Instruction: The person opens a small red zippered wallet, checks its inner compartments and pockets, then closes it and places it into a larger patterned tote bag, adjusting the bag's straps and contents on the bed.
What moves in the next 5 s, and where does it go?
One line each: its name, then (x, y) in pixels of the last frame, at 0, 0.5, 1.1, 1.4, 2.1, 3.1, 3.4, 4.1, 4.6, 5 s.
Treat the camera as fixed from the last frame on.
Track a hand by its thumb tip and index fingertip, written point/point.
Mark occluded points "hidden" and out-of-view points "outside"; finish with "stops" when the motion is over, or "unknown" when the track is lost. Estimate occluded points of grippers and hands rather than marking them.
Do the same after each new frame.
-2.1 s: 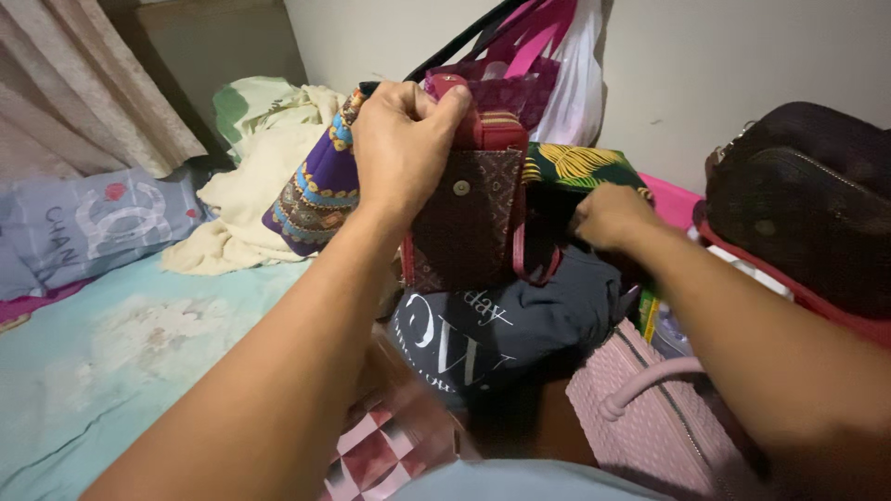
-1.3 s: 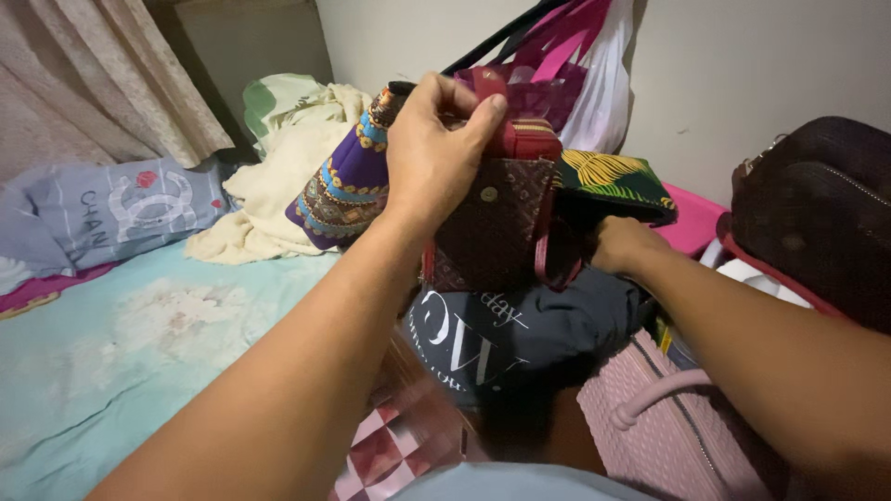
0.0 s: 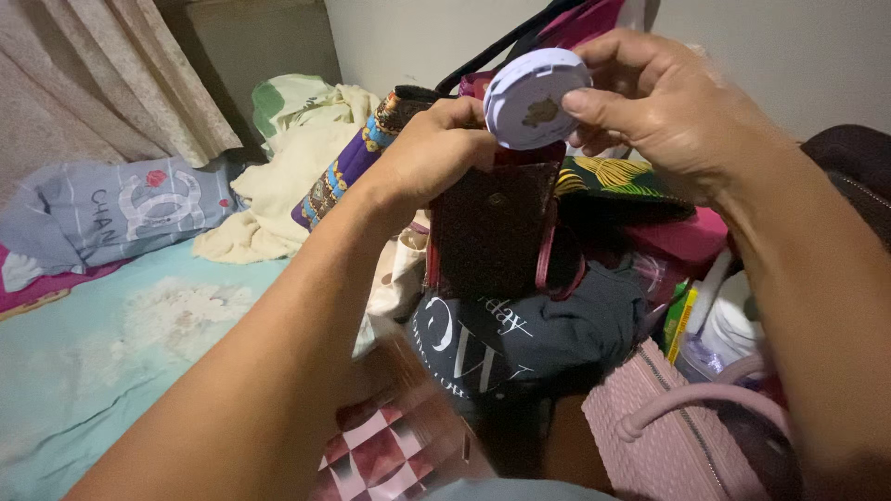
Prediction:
round white compact case: (536, 99) (520, 127) (484, 157) hidden hidden hidden hidden hidden hidden hidden
left hand: (494, 145)/(505, 133) (494, 159)/(504, 136) (473, 78)/(512, 118) (473, 78)/(507, 120) (492, 168)/(466, 73) (478, 150)/(484, 107) (476, 149)/(482, 108) (474, 146)/(483, 111) (469, 146)/(481, 115) (471, 157)/(488, 122)
right hand: (565, 98)/(561, 70) (538, 132)/(524, 92) (504, 158)/(502, 144) (485, 173)/(510, 164) (506, 79)/(504, 67) (502, 182)/(500, 179) (492, 190)/(497, 191) (498, 178)/(503, 177) (494, 179)/(507, 182) (511, 172)/(565, 85)

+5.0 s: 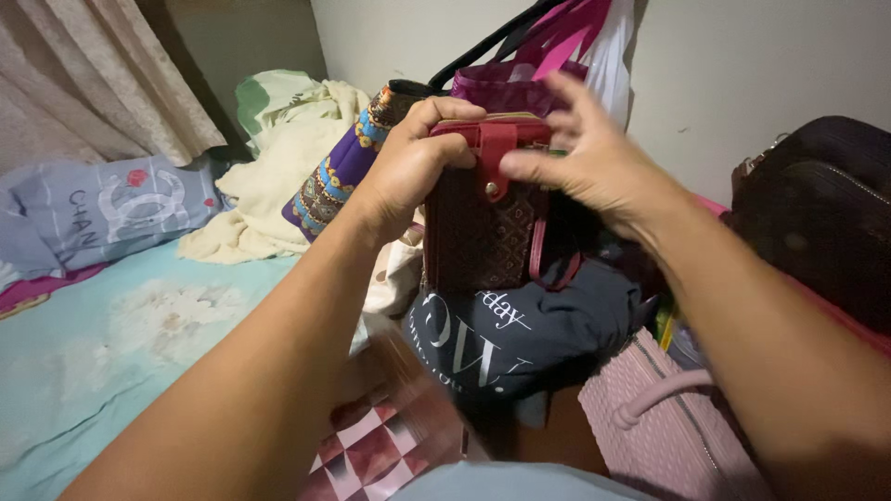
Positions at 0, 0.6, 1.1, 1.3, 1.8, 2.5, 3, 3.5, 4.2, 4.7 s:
red and brown patterned wallet: (486, 209) (497, 210) (594, 182) (632, 158) (604, 101) (559, 88) (552, 83) (541, 161) (536, 199) (536, 199)
purple patterned tote bag with black straps: (340, 170) (340, 170) (340, 170) (355, 145) (411, 134) (417, 96) (377, 99) (366, 116) (407, 86) (413, 95)
left hand: (464, 154)/(479, 118) (484, 184)/(451, 117) (483, 127)/(488, 104) (446, 69)/(461, 57) (454, 91)/(464, 87) (436, 24)/(428, 33) outside (321, 33)/(337, 37) (358, 116)/(381, 122) (370, 161)/(390, 166)
right hand: (504, 168)/(554, 79) (515, 176)/(514, 134) (596, 150)/(583, 135) (617, 148)/(600, 135) (624, 135)/(607, 129) (608, 130)/(595, 127) (609, 116)/(594, 112) (595, 125)/(577, 133) (752, 39)/(742, 45) (541, 9)/(537, 13)

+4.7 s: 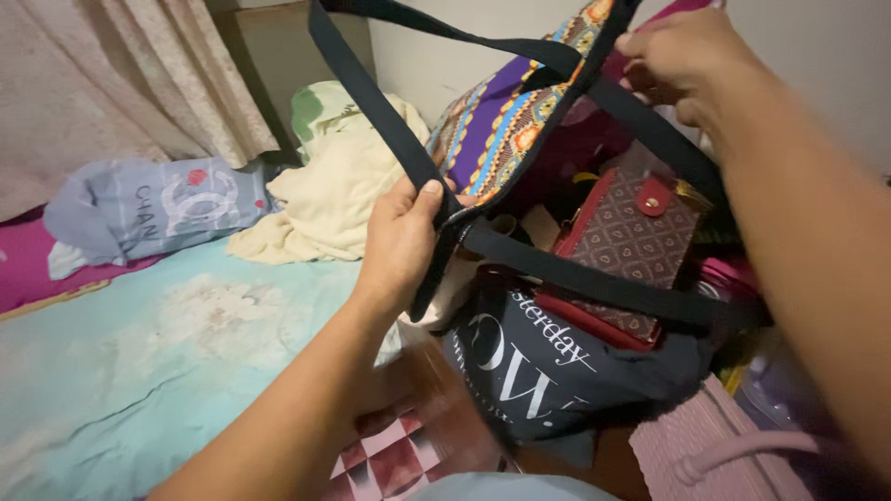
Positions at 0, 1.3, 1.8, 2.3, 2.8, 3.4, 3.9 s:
red and brown patterned wallet: (624, 244) (624, 244) (624, 244) (624, 244) (624, 244) (624, 244) (618, 267)
purple patterned tote bag with black straps: (504, 132) (492, 134) (494, 117) (496, 128) (473, 130) (472, 122) (435, 129)
left hand: (435, 183)/(453, 187) (429, 191)/(442, 196) (436, 135)/(440, 141) (415, 107)/(428, 114) (367, 90)/(382, 99) (354, 67)/(369, 70) (350, 77)/(360, 85)
right hand: (623, 37)/(619, 41) (601, 71)/(591, 84) (501, 164)/(517, 173) (444, 249)/(454, 264) (510, 227)/(518, 252) (682, 153)/(689, 167) (603, 207)/(638, 159)

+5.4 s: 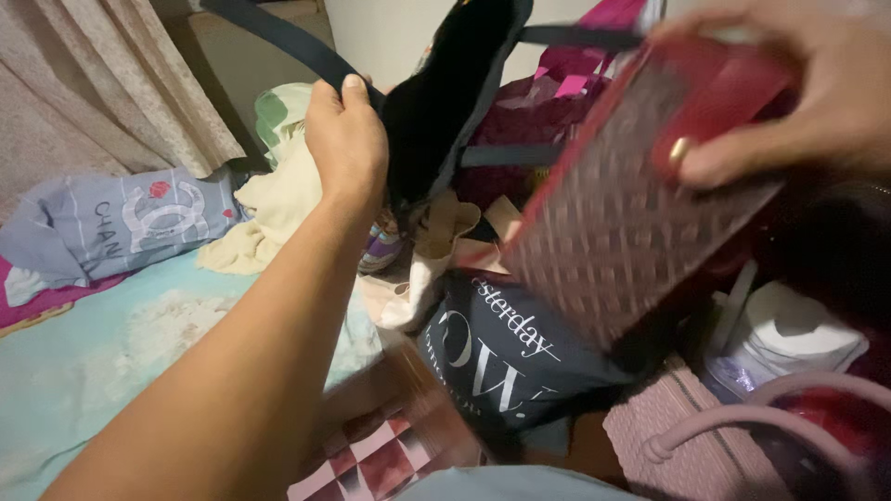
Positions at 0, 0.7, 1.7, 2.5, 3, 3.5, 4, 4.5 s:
red and brown patterned wallet: (647, 195) (533, 82) hidden (417, 222) (419, 221) (392, 220) (399, 225) (386, 236)
purple patterned tote bag with black straps: (439, 118) (392, 159) (439, 145) (436, 151) (437, 153) (407, 149) (402, 162) (409, 157)
left hand: (351, 79)/(365, 89) (328, 86)/(348, 95) (349, 113)/(366, 117) (335, 90)/(357, 101) (335, 90)/(357, 99) (271, 81)/(292, 88) (304, 95)/(326, 103) (299, 101)/(322, 108)
right hand: (681, 177)/(664, 43) (584, 50)/(612, 16) (423, 162)/(440, 177) (483, 312)/(495, 200) (489, 257)/(498, 245) (678, 79)/(685, 93) (433, 108)/(417, 116) (417, 222)/(433, 208)

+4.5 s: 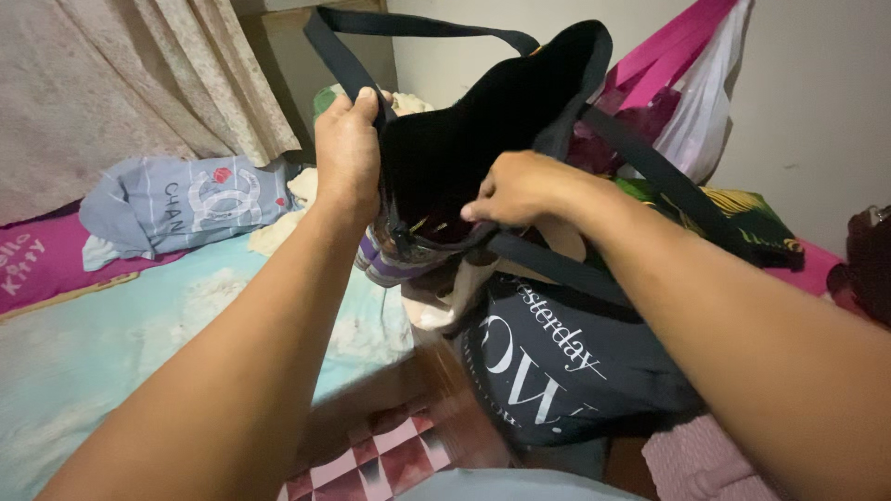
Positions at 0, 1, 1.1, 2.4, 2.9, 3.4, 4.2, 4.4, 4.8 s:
purple patterned tote bag with black straps: (466, 153) (501, 184) (500, 186) (447, 191) (448, 189) (451, 187) (471, 183) (468, 179) (498, 193)
black pouch with green and yellow leaves: (717, 223) (713, 181) (761, 129) (629, 249) (629, 258) (615, 265) (625, 232) (616, 241) (704, 179)
left hand: (368, 90)/(389, 99) (439, 126)/(455, 130) (444, 135)/(457, 137) (549, 139)/(549, 157) (549, 138)/(554, 154) (545, 144)/(551, 158) (527, 125)/(533, 141) (531, 123)/(535, 141) (450, 64)/(460, 114)
right hand: (466, 219)/(483, 206) (766, 188)/(791, 194) (760, 157)/(781, 158) (551, 143)/(556, 115) (580, 127)/(576, 117) (577, 145)/(580, 141) (757, 191)/(743, 170) (657, 223)/(647, 179) (711, 156)/(701, 130)

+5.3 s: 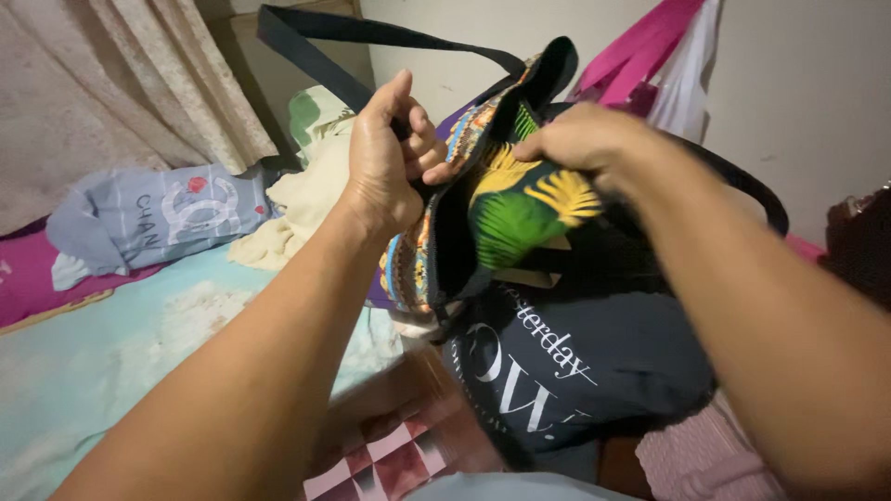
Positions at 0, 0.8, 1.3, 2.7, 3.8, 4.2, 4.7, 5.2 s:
purple patterned tote bag with black straps: (452, 202) (457, 208) (461, 187) (566, 188) (474, 172) stops
black pouch with green and yellow leaves: (532, 195) (507, 233) (494, 207) hidden hidden hidden hidden hidden
juice bottle with yellow cap: hidden (596, 189) (596, 189) hidden hidden hidden (672, 156) (718, 86)
left hand: (402, 71)/(407, 123) (487, 161)/(421, 99) (416, 156)/(404, 156) (516, 158)/(516, 148) (434, 119)/(432, 115) (430, 119)/(427, 113) (435, 120)/(432, 115) (429, 108)/(425, 104)
right hand: (517, 150)/(520, 165) (506, 176)/(527, 169) (501, 177)/(535, 167) (543, 161)/(533, 149) (647, 186)/(648, 178) (620, 192)/(628, 184) (691, 111)/(701, 100) (719, 85)/(729, 94)

